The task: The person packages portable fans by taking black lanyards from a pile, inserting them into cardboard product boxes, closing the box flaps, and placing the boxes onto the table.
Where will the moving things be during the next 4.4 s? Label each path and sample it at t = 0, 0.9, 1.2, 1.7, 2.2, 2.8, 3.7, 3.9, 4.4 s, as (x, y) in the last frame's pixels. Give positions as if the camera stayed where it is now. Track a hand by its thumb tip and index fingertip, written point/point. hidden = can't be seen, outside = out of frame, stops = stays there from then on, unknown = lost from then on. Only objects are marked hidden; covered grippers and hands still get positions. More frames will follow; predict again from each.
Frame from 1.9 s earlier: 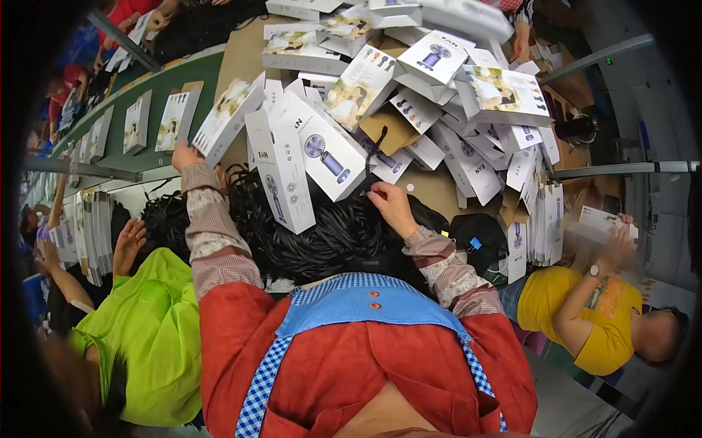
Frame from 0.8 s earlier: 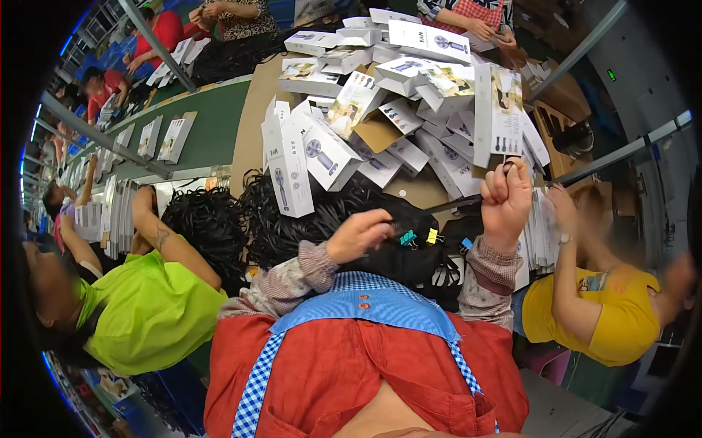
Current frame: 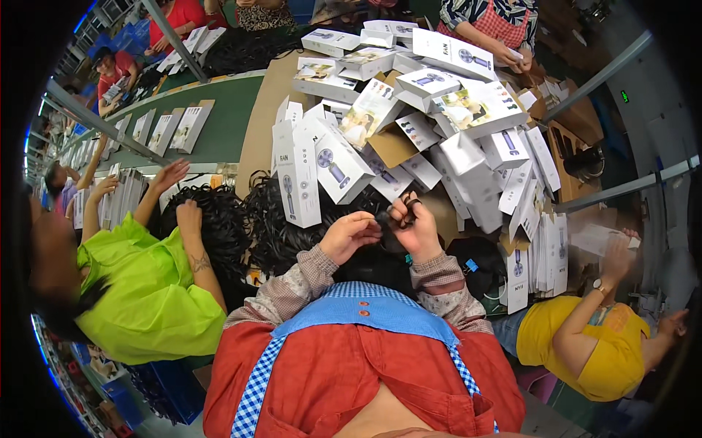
black lanyard: (404, 212) (484, 256) (526, 244) hidden hidden hidden hidden hidden hidden
white fan box: hidden (456, 212) (451, 221) (419, 222) (275, 76) (204, 123) (154, 104) stops
white fan box: hidden hidden hidden hidden hidden (457, 77) (457, 77) (457, 77) (388, 82)
white fan box: hidden hidden (518, 173) (518, 173) (518, 173) (518, 173) (518, 173) (518, 173) (393, 181)
left hand: (368, 220)/(374, 223) (393, 201)/(406, 181) (364, 221)/(372, 196) (356, 224)/(350, 203) (288, 128)/(258, 120) (207, 153)/(195, 155) (225, 155)/(207, 145) (314, 187)/(297, 160) (389, 203)/(367, 167)
right hand: (411, 197)/(406, 197) (491, 240)/(482, 242) (546, 227)/(535, 225) (470, 231)/(473, 209) (416, 227)/(413, 225) (548, 227)/(549, 225) (527, 200)/(534, 215) (514, 196)/(516, 198) (482, 168)/(493, 170)

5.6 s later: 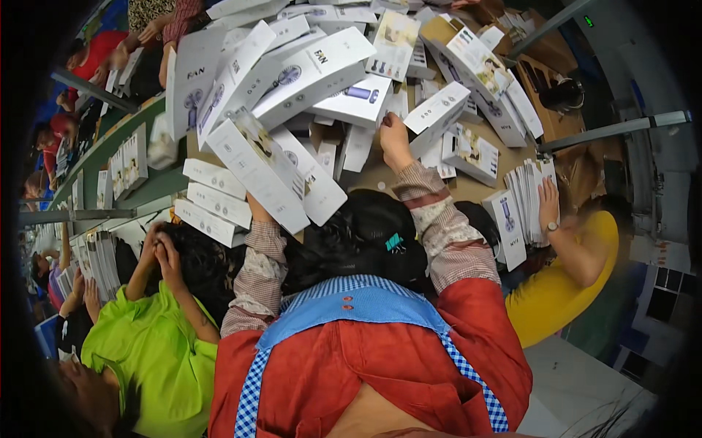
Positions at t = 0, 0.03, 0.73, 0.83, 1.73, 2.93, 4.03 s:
white fan box: (258, 172) (258, 172) (286, 150) (290, 150) (306, 158) stops
white fan box: (309, 177) (309, 177) (281, 185) stops
black lanyard: hidden hidden hidden hidden (343, 239) (439, 226) (376, 229)
left hand: (263, 177)/(269, 169) (265, 179)/(270, 171) (302, 186)/(271, 154) (306, 186)/(289, 151) (273, 228)/(253, 207) (370, 258)/(378, 255) (357, 253)/(365, 241)
right hand: (378, 124)/(381, 114) (378, 127)/(381, 115) (343, 226)/(346, 222) (345, 222)/(347, 220) (346, 243)/(344, 238) (488, 212)/(486, 202) (378, 204)/(375, 210)

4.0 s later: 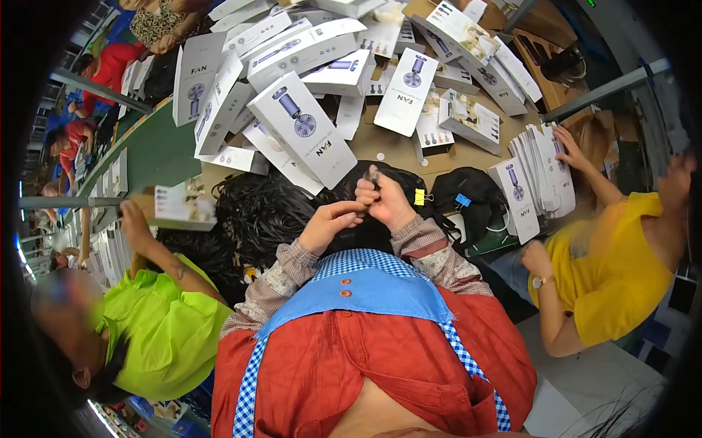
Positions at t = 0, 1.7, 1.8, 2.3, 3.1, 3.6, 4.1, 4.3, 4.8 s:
white fan box: (304, 129) (324, 201) (322, 200) (220, 152) (182, 138) (156, 157) stops
black lanyard: hidden hidden hidden hidden hidden hidden (343, 206) (349, 202) (319, 202)
left hand: (352, 215)/(361, 205) (325, 213)/(318, 180) (323, 210)/(316, 178) (249, 198)/(242, 177) (166, 166)/(165, 172) (189, 177)/(180, 177) (220, 183)/(208, 169) (340, 214)/(339, 173) (320, 187)/(336, 191)
right hand: (373, 169)/(370, 173) (367, 215)/(366, 167) (362, 224)/(358, 181) (309, 191)/(307, 160) (363, 201)/(362, 197) (338, 217)/(338, 212) (348, 207)/(348, 203) (367, 197)/(364, 190) (350, 193)/(341, 161)

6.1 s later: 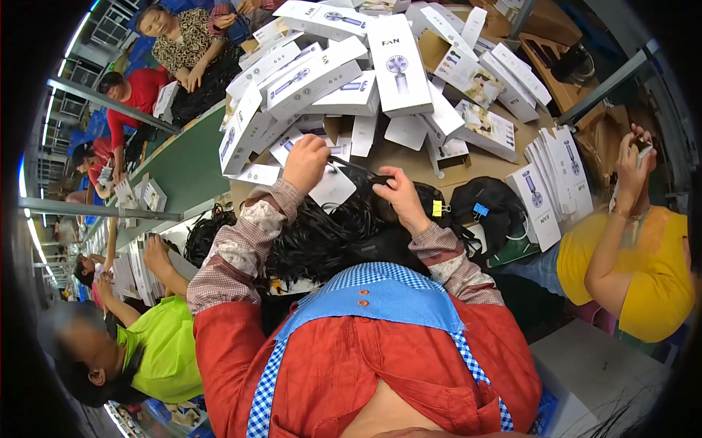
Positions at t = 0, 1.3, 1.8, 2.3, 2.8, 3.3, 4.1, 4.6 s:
black lanyard: (360, 172) (428, 183) (408, 155) (398, 173) (416, 128) hidden hidden hidden
white fan box: (398, 64) (398, 64) (430, 93) (421, 144) (400, 190) (294, 153) (190, 161) (190, 161)
left hand: (325, 160)/(326, 156) (371, 196)/(373, 185) (398, 151)/(386, 115) (359, 190)/(365, 166) (353, 232)/(361, 200) (283, 215)/(290, 184) (203, 199)/(205, 202) (243, 209)/(238, 205)
right hand: (374, 189)/(379, 171) (430, 170)/(424, 171) (408, 150)/(405, 137) (398, 174)/(393, 163) (415, 127)/(410, 117) (437, 146)/(433, 139) (385, 197)/(383, 195) (357, 218)/(359, 217)

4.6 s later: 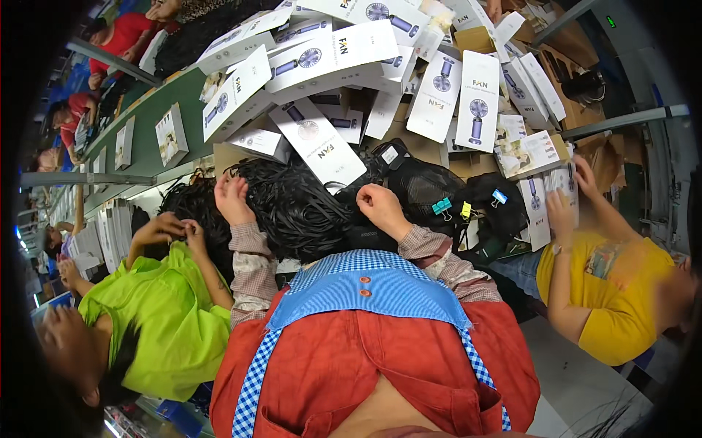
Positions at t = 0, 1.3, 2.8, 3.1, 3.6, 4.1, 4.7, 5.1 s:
black lanyard: (360, 199) (520, 218) hidden hidden hidden hidden (471, 181) (475, 159)
white fan box: hidden (560, 165) (501, 124) (513, 124) (511, 121) (505, 120) (431, 180) (438, 223)
left hand: (231, 180)/(225, 175) (382, 212)/(384, 218) (409, 239)/(420, 228) (407, 234)/(416, 224) (404, 227)/(411, 221) (397, 212)/(403, 197) (377, 222)/(378, 192) (389, 245)/(388, 205)
right hand: (361, 201)/(363, 201) (520, 215)/(518, 208) (478, 157)/(507, 145) (495, 152)/(513, 142) (498, 145)/(514, 135) (490, 157)/(500, 144) (473, 179)/(466, 175) (470, 138)/(463, 132)

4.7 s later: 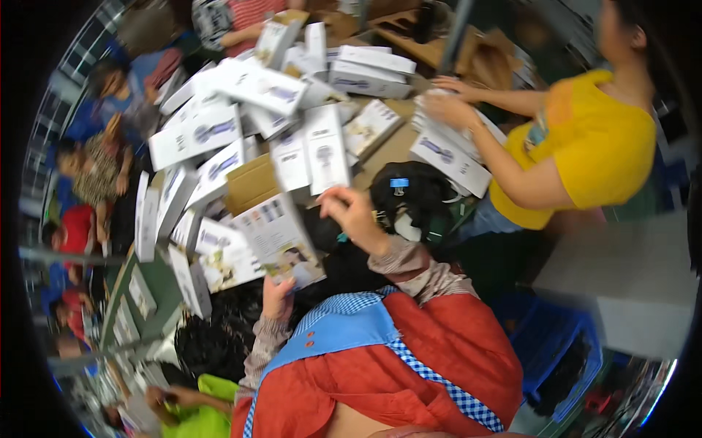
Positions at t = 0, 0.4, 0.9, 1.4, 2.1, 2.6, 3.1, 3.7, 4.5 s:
black lanyard: (326, 204) (291, 194) hidden hidden hidden hidden hidden hidden hidden
white fan box: (276, 233) (302, 259) (214, 237) (148, 272) (153, 288) (147, 290) (147, 290) (147, 290) hidden
black lanyard: hidden hidden hidden hidden hidden hidden (301, 277) (294, 259) (345, 239)
left hand: (294, 280)/(288, 257) (313, 292)/(302, 261) (241, 290)/(227, 268) (181, 306)/(177, 295) (174, 313)/(176, 308) (173, 311)/(175, 315) (201, 310)/(197, 309) (223, 285)/(204, 264) (323, 257)/(328, 266)
right hand: (325, 202)/(320, 201) (274, 185)/(270, 184) (298, 233)/(294, 221) (318, 277)/(318, 275) (318, 266)/(318, 264) (307, 255)/(308, 253) (305, 278)/(300, 273) (305, 257)/(305, 254) (363, 220)/(362, 207)

